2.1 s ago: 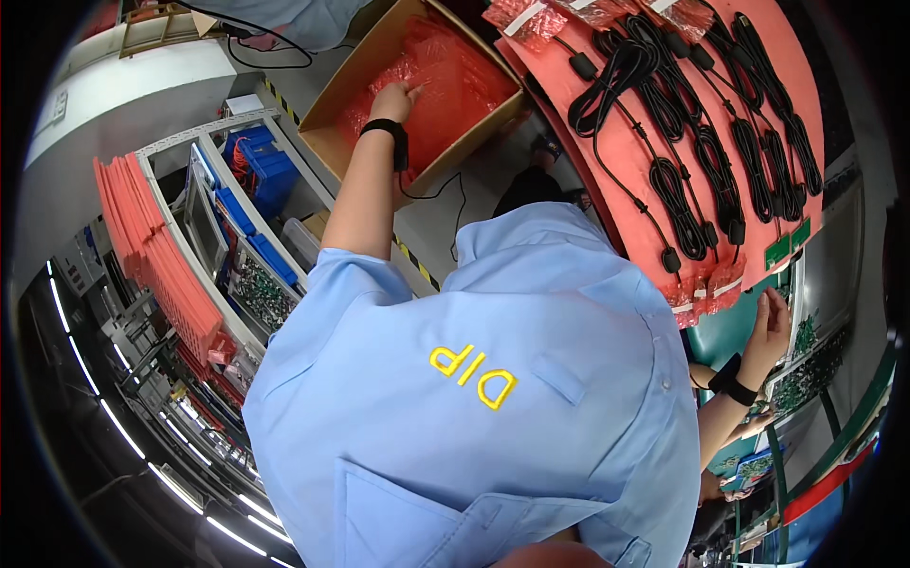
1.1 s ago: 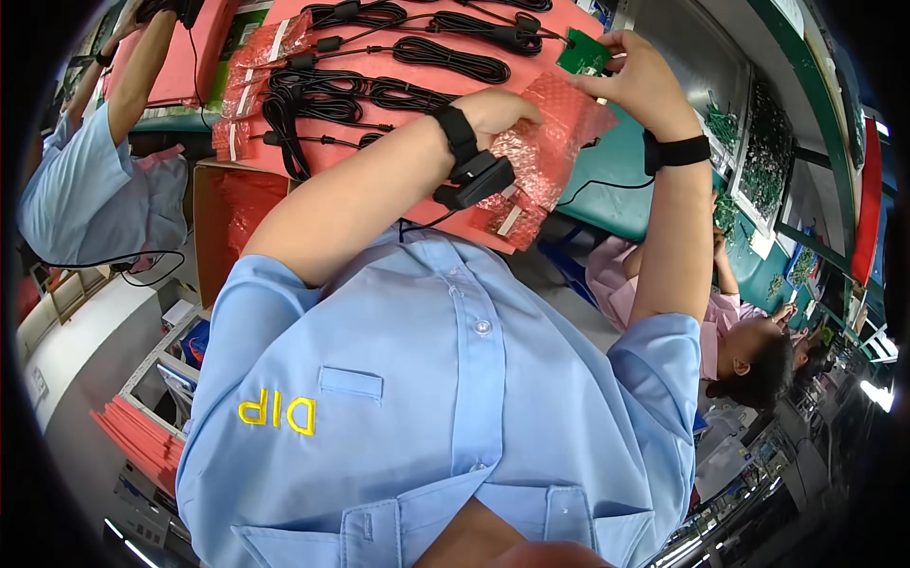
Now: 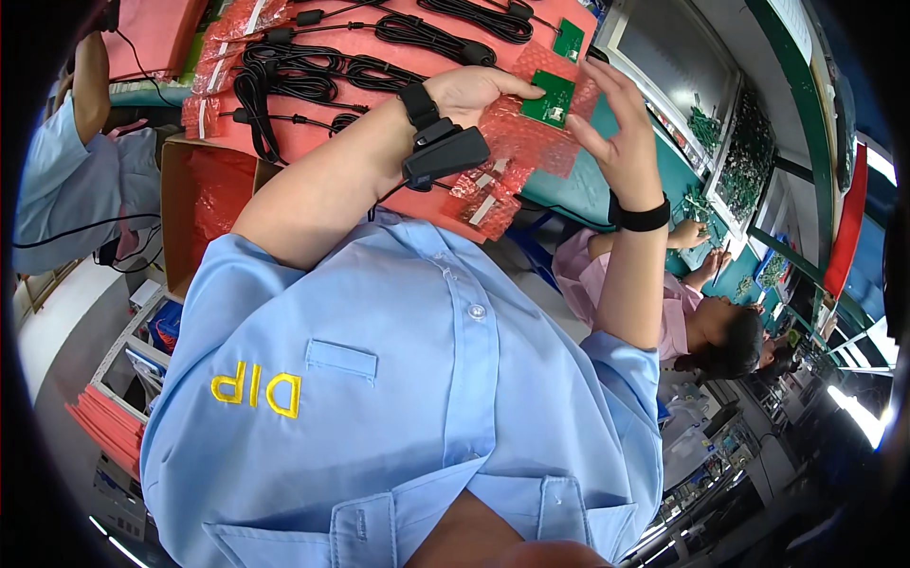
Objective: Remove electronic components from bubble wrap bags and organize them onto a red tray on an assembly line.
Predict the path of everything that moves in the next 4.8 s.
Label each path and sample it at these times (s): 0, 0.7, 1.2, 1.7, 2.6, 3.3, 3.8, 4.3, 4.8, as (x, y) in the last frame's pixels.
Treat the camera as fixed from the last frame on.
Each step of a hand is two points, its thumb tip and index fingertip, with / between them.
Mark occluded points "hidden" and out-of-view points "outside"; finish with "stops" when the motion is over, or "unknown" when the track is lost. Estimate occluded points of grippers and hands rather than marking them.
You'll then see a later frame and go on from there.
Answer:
green circuit board with black cable: (547, 98) (550, 91) (529, 108) (550, 114) (545, 100) (539, 111) (559, 107) (580, 125) (526, 115)
red bubble wrap bag: (543, 114) (545, 95) (530, 109) (546, 115) (543, 99) (539, 110) (561, 107) (582, 125) (526, 115)
white tape strip: hidden hidden hidden hidden (585, 123) (550, 114) (567, 119) (582, 132) (531, 117)
left hand: (542, 90)/(560, 105) (539, 90)/(555, 100) (532, 73)/(554, 91) (549, 87)/(560, 93) (544, 94)/(550, 98) (535, 103)/(546, 107) (539, 123)/(536, 139) (195, 173)/(200, 166) (230, 202)/(233, 213)
right hand: (561, 130)/(584, 76) (565, 101)/(582, 82) (564, 126)/(554, 100) (592, 115)/(585, 124) (591, 132)/(588, 120) (543, 136)/(556, 93) (541, 143)/(566, 92) (537, 142)/(562, 107) (552, 53)/(559, 39)

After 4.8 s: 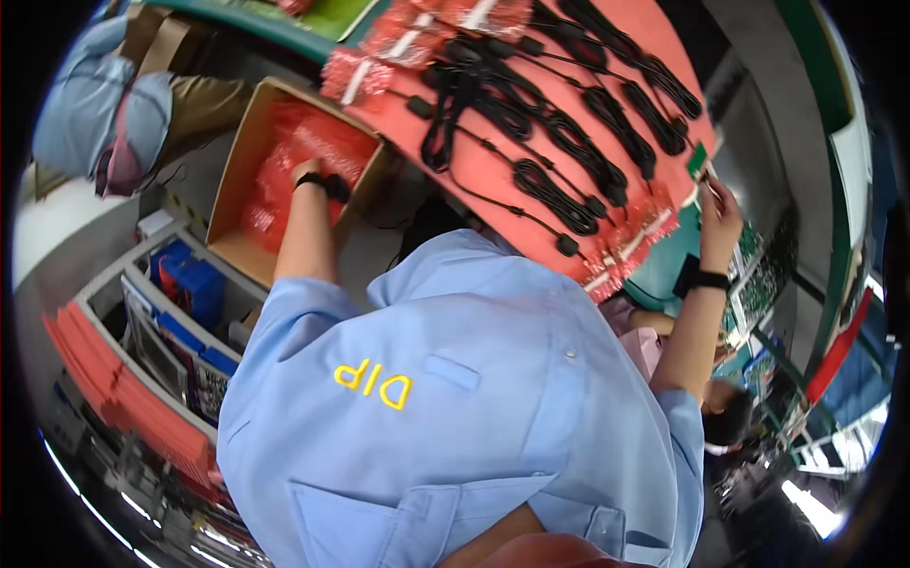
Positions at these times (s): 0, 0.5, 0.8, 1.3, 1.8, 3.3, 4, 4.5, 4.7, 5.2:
green circuit board with black cable: (697, 159) (717, 186) (749, 196) (727, 214) (714, 211) (720, 211) (720, 217) (720, 208) (711, 207) (707, 211)
red bubble wrap bag: (306, 153) (591, 96) (707, 235) (705, 217) (705, 219) (721, 212) (722, 218) (721, 209) (711, 207) (707, 212)
white tape strip: hidden hidden hidden hidden hidden hidden (681, 234) (649, 252) (706, 262) (711, 208)
left hand: (325, 154)/(323, 167) (580, 102)/(594, 70) (696, 227)/(693, 220) (704, 195)/(711, 204) (711, 202)/(715, 213) (728, 198)/(725, 206) (725, 203)/(722, 208) (721, 203)/(717, 206) (710, 197)/(709, 199) (705, 206)/(708, 209)
right hand: (708, 197)/(714, 186) (705, 192)/(732, 167) (736, 204)/(769, 178) (712, 227)/(744, 195) (720, 251)/(751, 228) (740, 238)/(738, 226) (672, 251)/(666, 247) (654, 260)/(656, 263) (698, 262)/(697, 258) (702, 221)/(734, 222)

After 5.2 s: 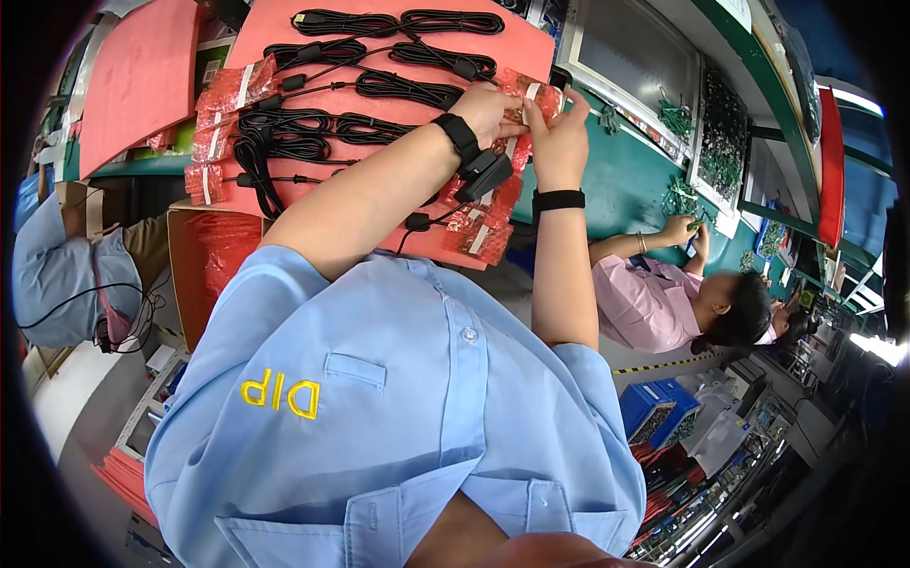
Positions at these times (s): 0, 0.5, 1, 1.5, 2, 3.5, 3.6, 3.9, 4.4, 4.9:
green circuit board with black cable: (511, 149) (511, 149) (511, 149) (511, 149) (528, 159) (145, 117) (150, 97) (173, 75) stops
green circuit board with black cable: (529, 101) (522, 108) (522, 128) (537, 132) (547, 127) (127, 74) (140, 52) (174, 29) (191, 32) (191, 32)
red bubble wrap bag: (511, 149) (511, 149) (511, 149) (511, 149) (528, 159) (145, 117) (150, 97) (173, 75) stops
red bubble wrap bag: (529, 101) (522, 108) (522, 128) (537, 132) (547, 127) (127, 74) (140, 52) (174, 29) (191, 32) (191, 32)
red foam tray of cables: (377, 114) (377, 114) (377, 114) (381, 149) (386, 150) (94, 167) (100, 141) (123, 94) (142, 86) (142, 86)
white tape strip: (517, 153) (517, 153) (517, 153) (517, 153) (540, 171) (146, 119) (152, 97) (176, 75) stops
white tape strip: (530, 95) (527, 106) (527, 131) (542, 131) (551, 127) (126, 74) (139, 52) (174, 30) (191, 31) (191, 31)
left hand: (521, 98)/(530, 98) (521, 114)/(528, 110) (463, 121)/(461, 84) (232, 160)/(212, 162) (241, 186)/(212, 169) (54, 234)/(52, 226) (54, 205)/(51, 198) (70, 147)/(67, 145) (74, 139)/(62, 140) (158, 241)/(146, 226)
right hand: (530, 113)/(572, 89) (523, 132)/(535, 85) (530, 143)/(545, 104) (553, 159)/(535, 153) (540, 163)/(526, 153) (110, 116)/(119, 98) (120, 92)/(129, 75) (146, 63)/(156, 48) (133, 101)/(148, 80) (170, 322)/(141, 301)

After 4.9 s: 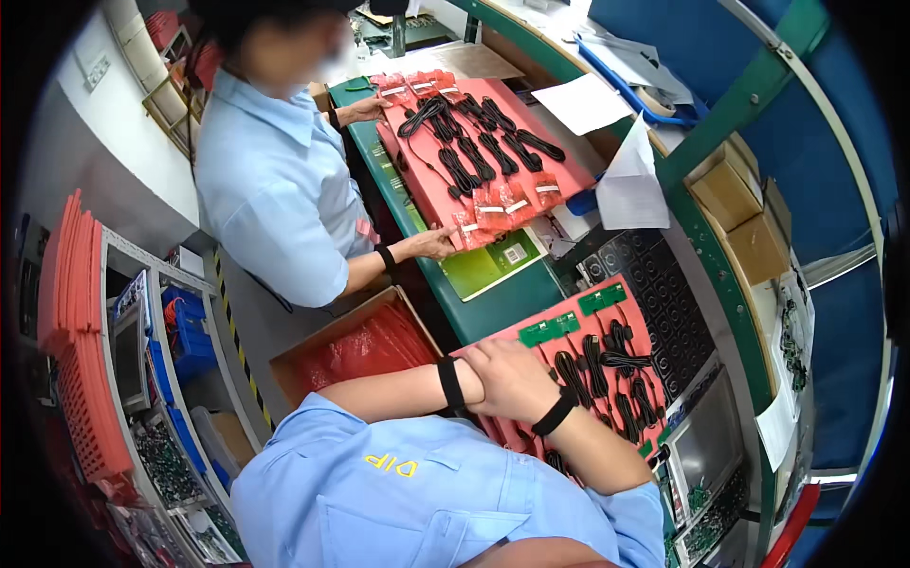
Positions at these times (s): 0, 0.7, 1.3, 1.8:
left hand: (522, 353)/(535, 341) (517, 517)/(525, 506) outside unknown
right hand: (471, 399)/(466, 358) (501, 537)/(504, 503) outside unknown

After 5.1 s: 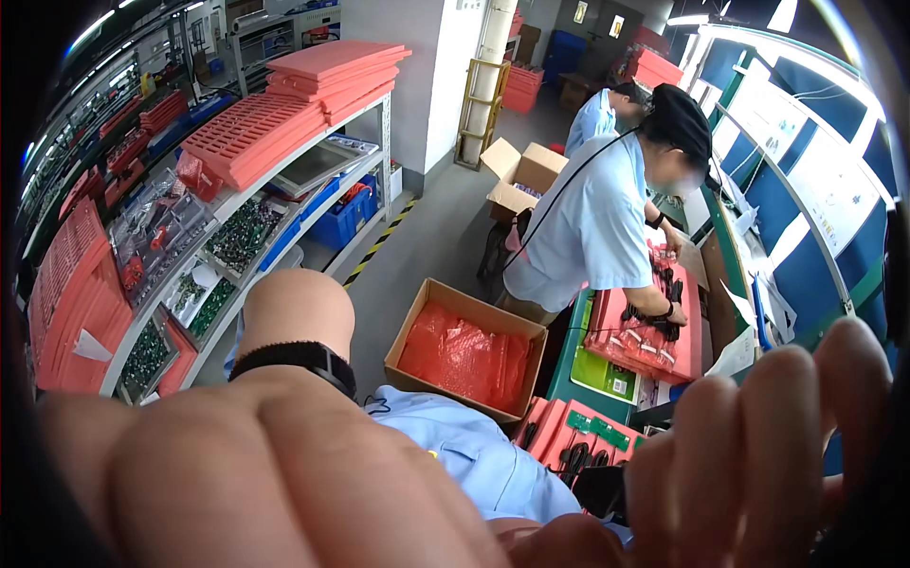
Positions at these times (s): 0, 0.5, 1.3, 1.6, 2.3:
right hand: (779, 519)/(754, 395) outside/(730, 563) (613, 432)/(628, 292) (570, 453)/(583, 227) (656, 364)/(684, 300)

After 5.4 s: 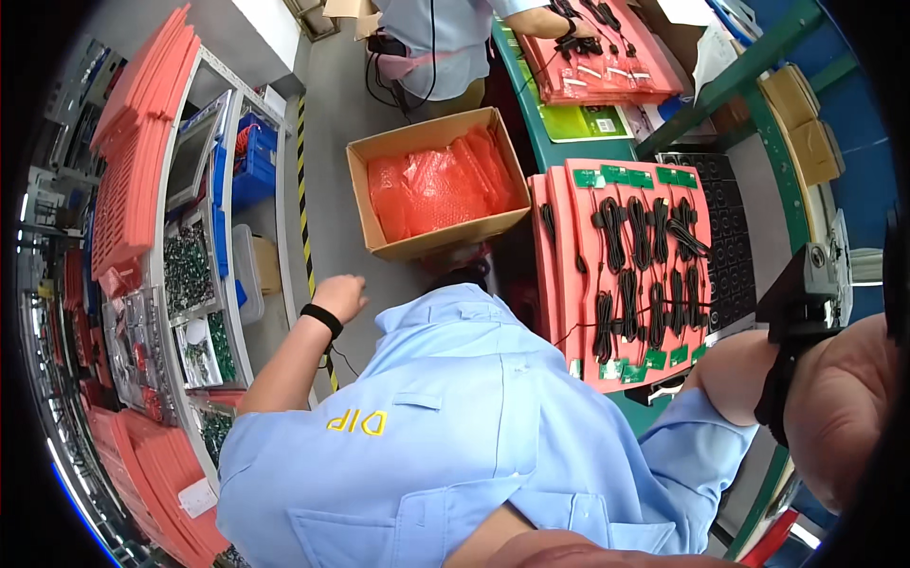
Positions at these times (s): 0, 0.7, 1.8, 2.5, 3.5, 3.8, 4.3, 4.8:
green circuit board with black cable: (589, 177) (589, 177) (579, 185) (564, 181) (572, 165) (571, 163) (569, 155) (575, 154)
red bubble wrap bag: hidden (405, 195) (434, 157) (584, 157) (594, 143) (596, 144) (599, 135) (604, 134)
left hand: (365, 297)/(359, 289) (393, 200)/(384, 204) (422, 169)/(418, 159) (592, 130)/(599, 143) (587, 131)/(595, 142) (592, 125)/(600, 139) (589, 135)/(599, 138) (602, 135)/(608, 136)

